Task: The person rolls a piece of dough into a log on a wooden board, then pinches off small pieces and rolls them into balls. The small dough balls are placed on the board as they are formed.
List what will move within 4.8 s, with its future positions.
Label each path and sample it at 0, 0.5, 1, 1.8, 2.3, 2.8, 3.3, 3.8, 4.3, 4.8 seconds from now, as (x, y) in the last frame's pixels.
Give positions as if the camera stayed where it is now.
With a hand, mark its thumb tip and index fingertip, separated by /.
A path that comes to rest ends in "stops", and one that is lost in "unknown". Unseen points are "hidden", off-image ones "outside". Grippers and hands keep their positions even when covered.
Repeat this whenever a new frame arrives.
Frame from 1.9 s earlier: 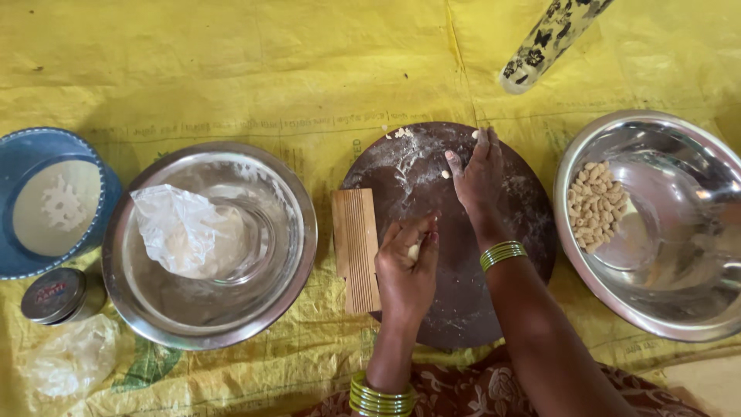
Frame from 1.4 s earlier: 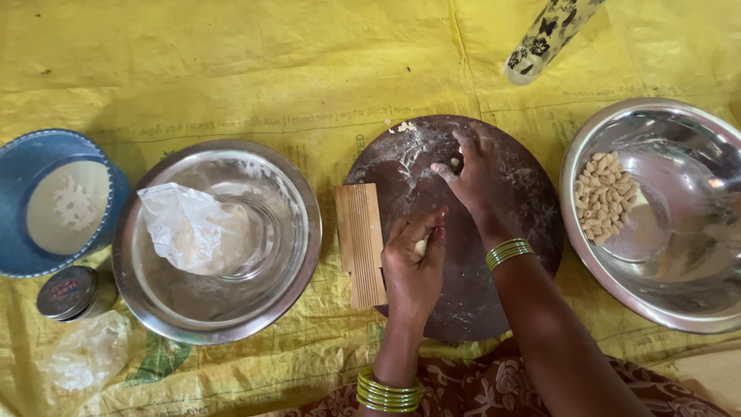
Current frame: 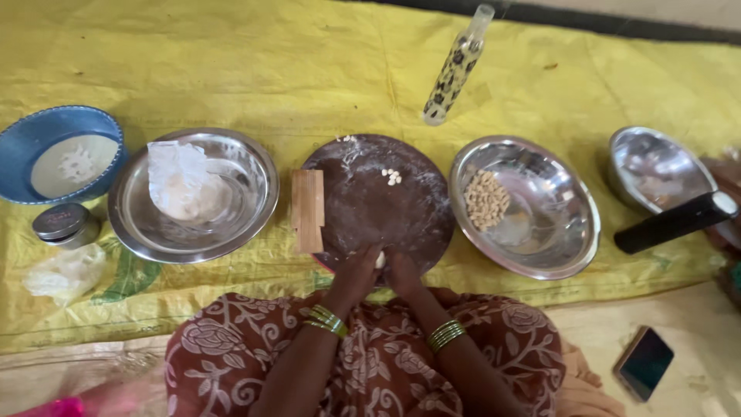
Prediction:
pale dough log: (380, 259) (376, 241) (394, 196) (392, 247) (395, 240) (386, 250) (387, 244) (374, 231) (381, 241) (372, 243)
left hand: (378, 273)/(383, 243) (373, 249)/(377, 235) (378, 222)/(371, 182) (402, 269)/(381, 223) (404, 249)/(403, 237) (392, 238)/(405, 223) (409, 254)/(406, 224) (389, 231)/(388, 213) (397, 245)/(381, 196) (385, 239)/(374, 202)
right hand: (389, 267)/(382, 248) (394, 254)/(383, 233) (408, 211)/(390, 187) (400, 235)/(398, 227) (403, 234)/(402, 229) (424, 233)/(416, 228) (421, 241)/(420, 230) (410, 246)/(411, 208) (399, 254)/(396, 225) (395, 239)/(393, 228)

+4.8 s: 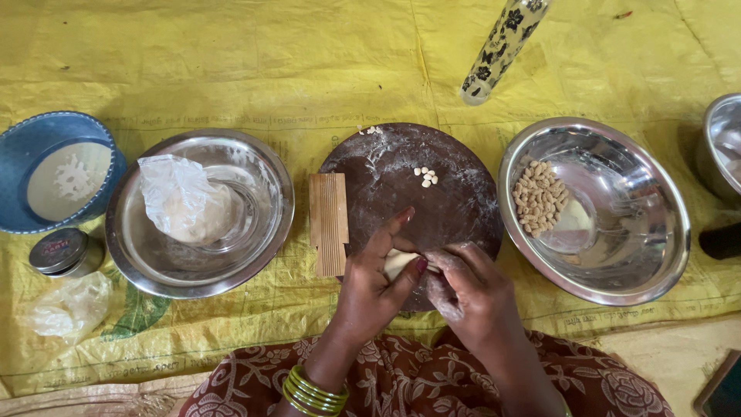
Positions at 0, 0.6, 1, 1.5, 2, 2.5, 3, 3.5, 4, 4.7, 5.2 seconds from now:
pale dough log: (403, 265) (397, 270) (388, 269) (387, 268) (392, 269) (392, 267) (394, 264) (394, 262) (385, 275) (401, 275) (413, 267)
small dough ball: hidden (442, 262) (470, 248) (481, 235) (465, 244) (466, 238) (477, 230) (488, 238) (460, 244) (426, 212) (426, 212)
left hand: (418, 263)/(408, 218) (418, 263)/(412, 224) (402, 252)/(401, 219) (403, 252)/(406, 224) (409, 257)/(412, 227) (410, 255)/(411, 225) (413, 255)/(415, 224) (413, 253)/(413, 222) (379, 232)/(386, 224) (387, 228)/(389, 219) (440, 262)/(431, 242)
right hand: (430, 264)/(430, 251) (456, 260)/(445, 261) (477, 257)/(473, 229) (479, 245)/(470, 236) (476, 247)/(471, 230) (481, 245)/(475, 226) (480, 242)/(480, 215) (499, 244)/(483, 235) (450, 251)/(450, 247) (440, 256)/(431, 238) (433, 283)/(430, 266)

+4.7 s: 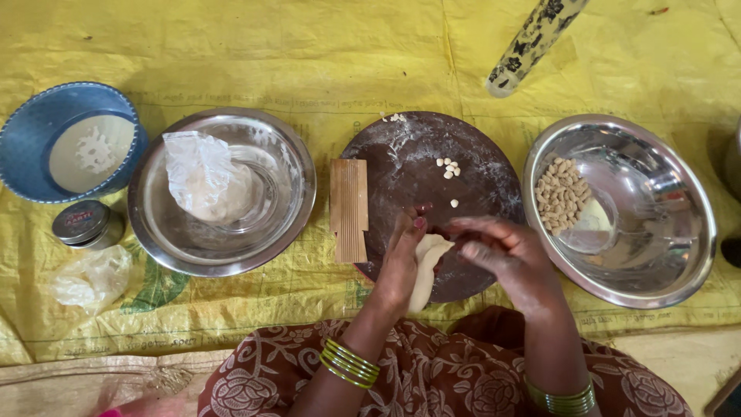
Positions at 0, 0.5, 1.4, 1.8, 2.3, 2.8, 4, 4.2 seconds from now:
pale dough log: (425, 266) (440, 259) (434, 297) (420, 273) stops
small dough ball: hidden hidden (501, 274) (488, 242) (493, 232) (551, 209) (514, 208) (516, 213)
left hand: (416, 219)/(415, 209) (470, 256)/(459, 236) (460, 262)/(466, 267) (425, 231)/(431, 241) (422, 232)/(433, 233) stops
right hand: (468, 250)/(460, 232) (460, 277)/(458, 259) (503, 272)/(501, 263) (503, 243)/(495, 227) (505, 239)/(507, 223) (568, 215)/(548, 224) (525, 220)/(522, 200) (524, 216)/(522, 205)

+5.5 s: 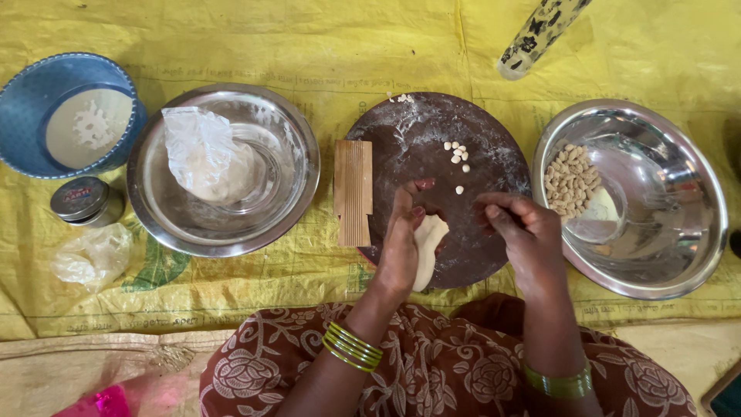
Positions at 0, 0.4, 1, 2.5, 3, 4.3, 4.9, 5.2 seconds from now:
pale dough log: (426, 249) (445, 251) (450, 256) (432, 252) stops
small dough ball: hidden hidden hidden (516, 217) (514, 210) (540, 197) (542, 195) (501, 196)
left hand: (423, 207)/(433, 178) (439, 210)/(426, 181) (481, 255)/(490, 242) (422, 199)/(452, 227) (420, 201)/(450, 230) (398, 197)/(445, 235) stops
right hand: (485, 212)/(479, 199) (451, 261)/(448, 232) (487, 262)/(497, 244) (526, 226)/(521, 223) (526, 217)/(534, 196) (554, 206)/(549, 187) (547, 201)/(558, 190) (502, 202)/(502, 194)

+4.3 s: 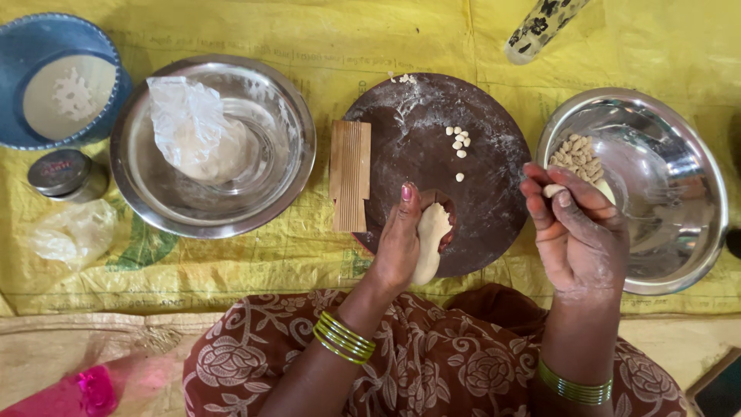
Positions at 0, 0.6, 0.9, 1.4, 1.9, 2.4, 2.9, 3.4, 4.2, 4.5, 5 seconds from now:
pale dough log: (430, 243) (435, 241) (434, 240) (432, 238) (448, 235) (460, 252) (471, 258) (470, 266) (443, 250) (439, 248) (432, 240)
small dough ball: (555, 190) (557, 189) (511, 187) (462, 186) (494, 165) stops
small dough ball: hidden hidden hidden hidden hidden hidden hidden hidden (511, 222) (510, 214) (495, 207)
left hand: (404, 183)/(450, 226) (412, 182)/(454, 228) (408, 181)/(454, 226) (409, 180)/(455, 215) (426, 202)/(457, 204) (462, 233)/(432, 158) (501, 256)/(453, 161) (492, 273)/(459, 163) (435, 209)/(463, 162) (427, 201)/(456, 160) (451, 214)/(452, 169)
right hand: (564, 200)/(561, 180) (557, 195)/(570, 185) (508, 193)/(508, 186) (504, 203)/(490, 180) (483, 232)/(482, 206) (464, 262)/(459, 239) (481, 257)/(487, 245) (517, 259)/(511, 246) (524, 233)/(509, 203) (528, 221)/(519, 212) (508, 219)/(503, 194)

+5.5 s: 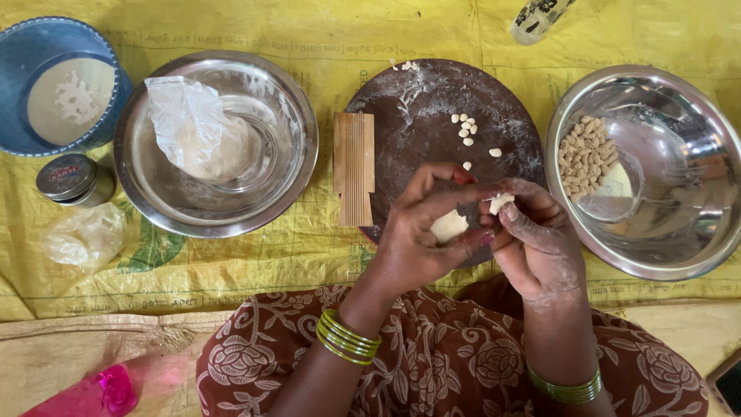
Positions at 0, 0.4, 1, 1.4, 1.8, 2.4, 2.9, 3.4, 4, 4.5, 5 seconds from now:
pale dough log: (448, 227) (440, 224) (442, 242) (421, 227) (421, 228) (422, 229) (421, 230) (423, 231) (426, 247) (433, 238) (437, 234)
small dough ball: (501, 203) (491, 215) (489, 220) (497, 203) (509, 196) (511, 176) (503, 175) (495, 160) (484, 139) stops
left hand: (491, 235)/(494, 194) (481, 225)/(487, 203) (440, 183)/(458, 197) (413, 170)/(430, 175) (411, 170)/(429, 177) (411, 168)/(428, 177) (410, 169)/(427, 175) (420, 168)/(432, 172) (452, 203)/(456, 210) (410, 170)/(428, 163) (429, 174)/(414, 144)
right hand: (507, 210)/(511, 192) (502, 223)/(502, 204) (495, 225)/(502, 210) (507, 214)/(505, 181) (522, 191)/(500, 193) (525, 174)/(513, 166) (511, 180)/(509, 167) (526, 185)/(527, 174) (453, 213)/(452, 194) (495, 188)/(496, 184) (451, 235)/(455, 221)

